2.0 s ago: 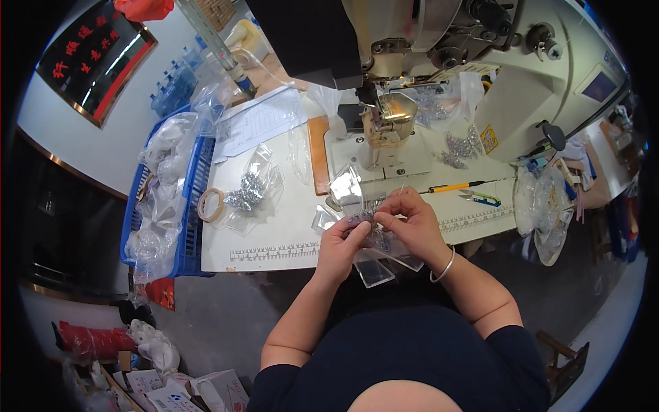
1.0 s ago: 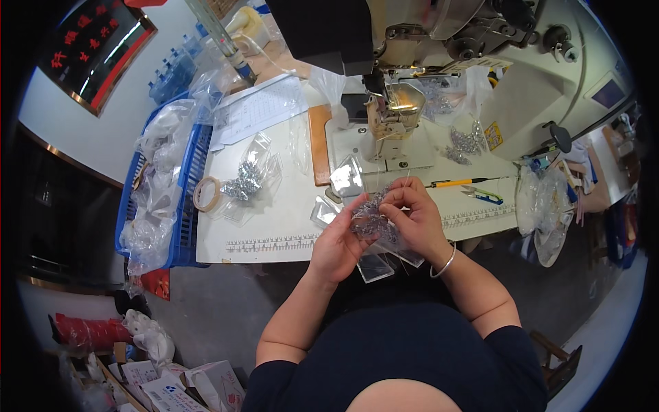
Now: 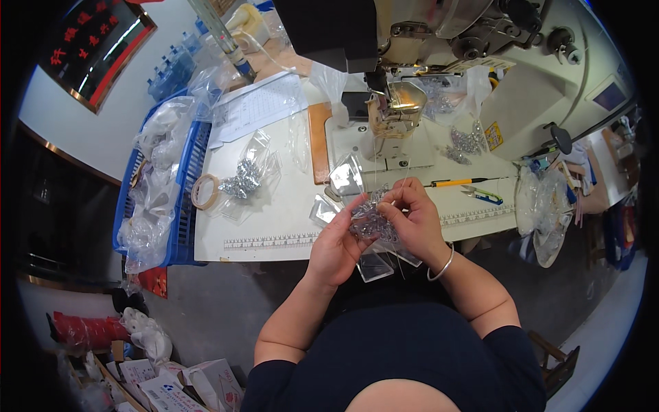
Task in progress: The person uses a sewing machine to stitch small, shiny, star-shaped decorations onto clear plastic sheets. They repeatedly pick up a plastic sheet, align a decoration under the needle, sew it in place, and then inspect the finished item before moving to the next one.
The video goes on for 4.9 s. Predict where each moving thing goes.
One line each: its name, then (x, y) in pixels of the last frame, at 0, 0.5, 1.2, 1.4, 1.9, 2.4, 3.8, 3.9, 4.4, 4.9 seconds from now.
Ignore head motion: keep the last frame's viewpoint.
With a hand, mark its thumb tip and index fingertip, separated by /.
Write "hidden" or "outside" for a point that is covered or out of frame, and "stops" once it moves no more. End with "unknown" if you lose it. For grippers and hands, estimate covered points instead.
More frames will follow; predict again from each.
left hand: (344, 209)/(365, 197) (343, 209)/(364, 196) (345, 210)/(364, 196) (367, 221)/(363, 197) (368, 221)/(359, 199) (365, 221)/(357, 203) (337, 213)/(353, 202) (337, 214)/(355, 202) stops
right hand: (382, 208)/(385, 205) (382, 208)/(386, 204) (382, 207)/(387, 203) (381, 210)/(387, 206) (380, 207)/(388, 176) (387, 195)/(375, 187) (366, 210)/(364, 205) stops

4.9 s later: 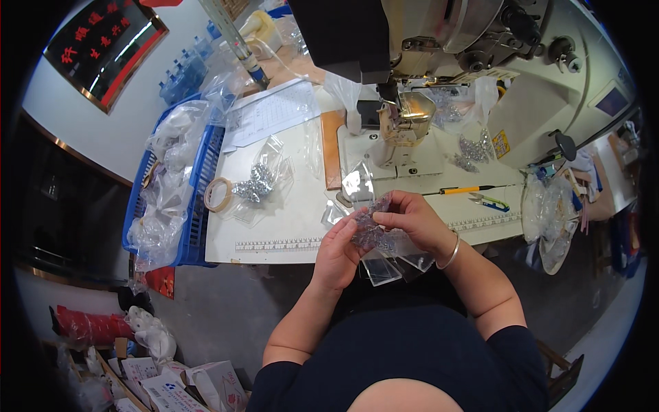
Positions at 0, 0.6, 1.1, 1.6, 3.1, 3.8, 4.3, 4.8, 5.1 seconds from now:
clear plastic sheet with shiny rhinestone decoration: (370, 224) (365, 219) (362, 219) (362, 221) (363, 221) (362, 216) (368, 220) (368, 210) (378, 203)
left hand: (351, 222)/(365, 209) (360, 225)/(357, 204) (341, 219)/(356, 204) (338, 219)/(353, 204) (358, 228)/(358, 205) (366, 227)/(358, 206) (369, 232)/(363, 211) (365, 226)/(370, 223) (364, 248)/(337, 223)
right hand: (378, 217)/(374, 212) (385, 231)/(391, 223) (384, 228)/(384, 225) (383, 231)/(382, 230) (384, 230)/(386, 227) (383, 230)/(388, 223) (376, 222)/(380, 215) (388, 239)/(369, 206) (399, 197)/(384, 194)

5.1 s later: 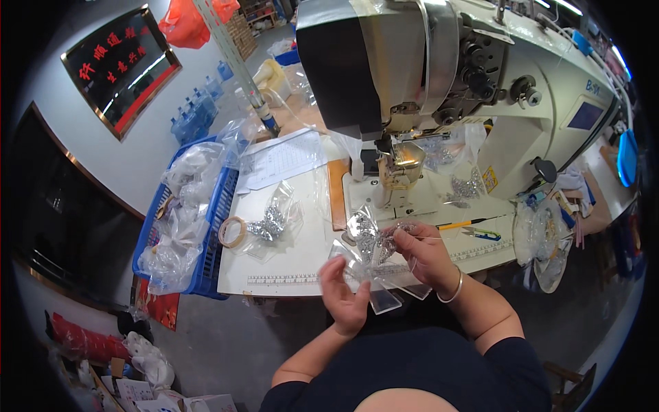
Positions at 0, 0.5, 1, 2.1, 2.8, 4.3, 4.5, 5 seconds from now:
clear plastic sheet with shiny rhinestone decoration: (379, 237) (373, 232) (367, 233) (368, 248) (372, 250) (371, 253) (376, 261) (382, 258)
left hand: (367, 277)/(343, 255) (362, 242)/(362, 217) (362, 246)/(347, 225) (369, 255)/(361, 235) (379, 258)/(373, 236) (369, 258)/(364, 238) (366, 260)/(366, 236) (373, 258)/(385, 246)
right hand: (396, 232)/(384, 230) (385, 228)/(381, 227) (389, 229)/(386, 225) (385, 250)/(386, 237) (376, 245)/(377, 236) (392, 251)/(380, 230) (413, 230)/(406, 203) (397, 264)/(395, 257)

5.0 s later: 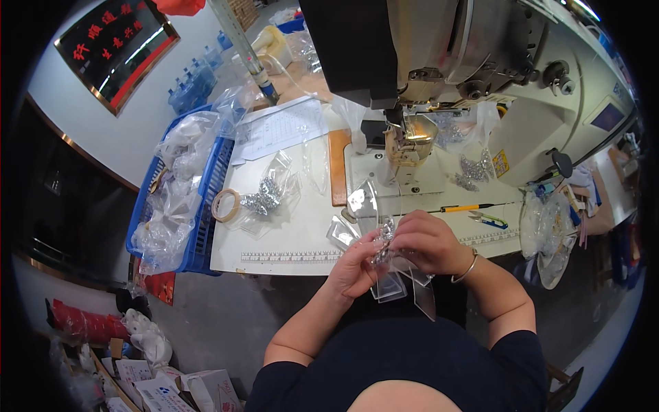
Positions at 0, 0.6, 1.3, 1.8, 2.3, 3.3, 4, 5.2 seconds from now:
clear plastic sheet with shiny rhinestone decoration: (383, 241) (386, 219) (386, 220) (384, 222) (386, 228) (379, 239) (389, 240) (390, 240)
left hand: (373, 241)/(386, 227) (304, 257)/(372, 210) (376, 231)/(378, 211) (382, 233)/(376, 222) (376, 232)/(377, 227) (374, 244)/(367, 237) (381, 247)/(376, 240) (382, 247)/(384, 237)
right hand: (400, 249)/(398, 242) (401, 213)/(403, 208) (398, 218)/(403, 216) (396, 223)/(404, 221) (398, 227)/(403, 223) (442, 223)/(456, 187) (408, 229)/(410, 228) (411, 239)/(414, 232)

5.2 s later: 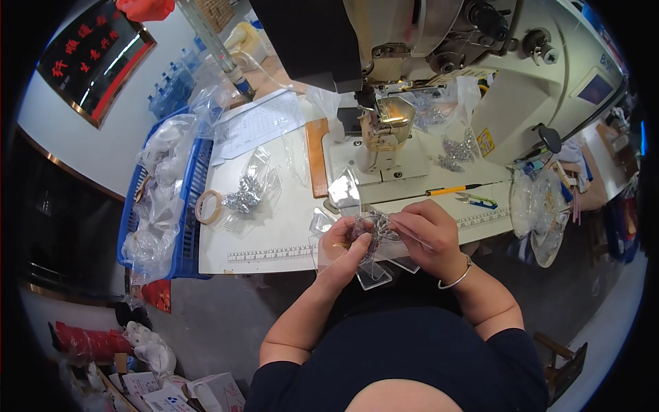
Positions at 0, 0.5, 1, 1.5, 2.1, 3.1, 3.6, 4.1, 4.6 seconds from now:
left hand: (367, 236)/(369, 225) (370, 244)/(371, 231) (377, 244)/(371, 230) (376, 249)/(372, 235) (374, 250)/(370, 238) (371, 244)/(372, 232) (373, 244)/(374, 233) (370, 241)/(369, 233) (369, 234)/(365, 227)
right hand: (396, 226)/(399, 219) (395, 226)/(399, 220) (399, 230)/(400, 225) (401, 230)/(399, 223) (393, 231)/(395, 225) (396, 232)/(398, 220) (397, 230)/(398, 220) (395, 230)/(393, 229) (394, 239)/(397, 234)

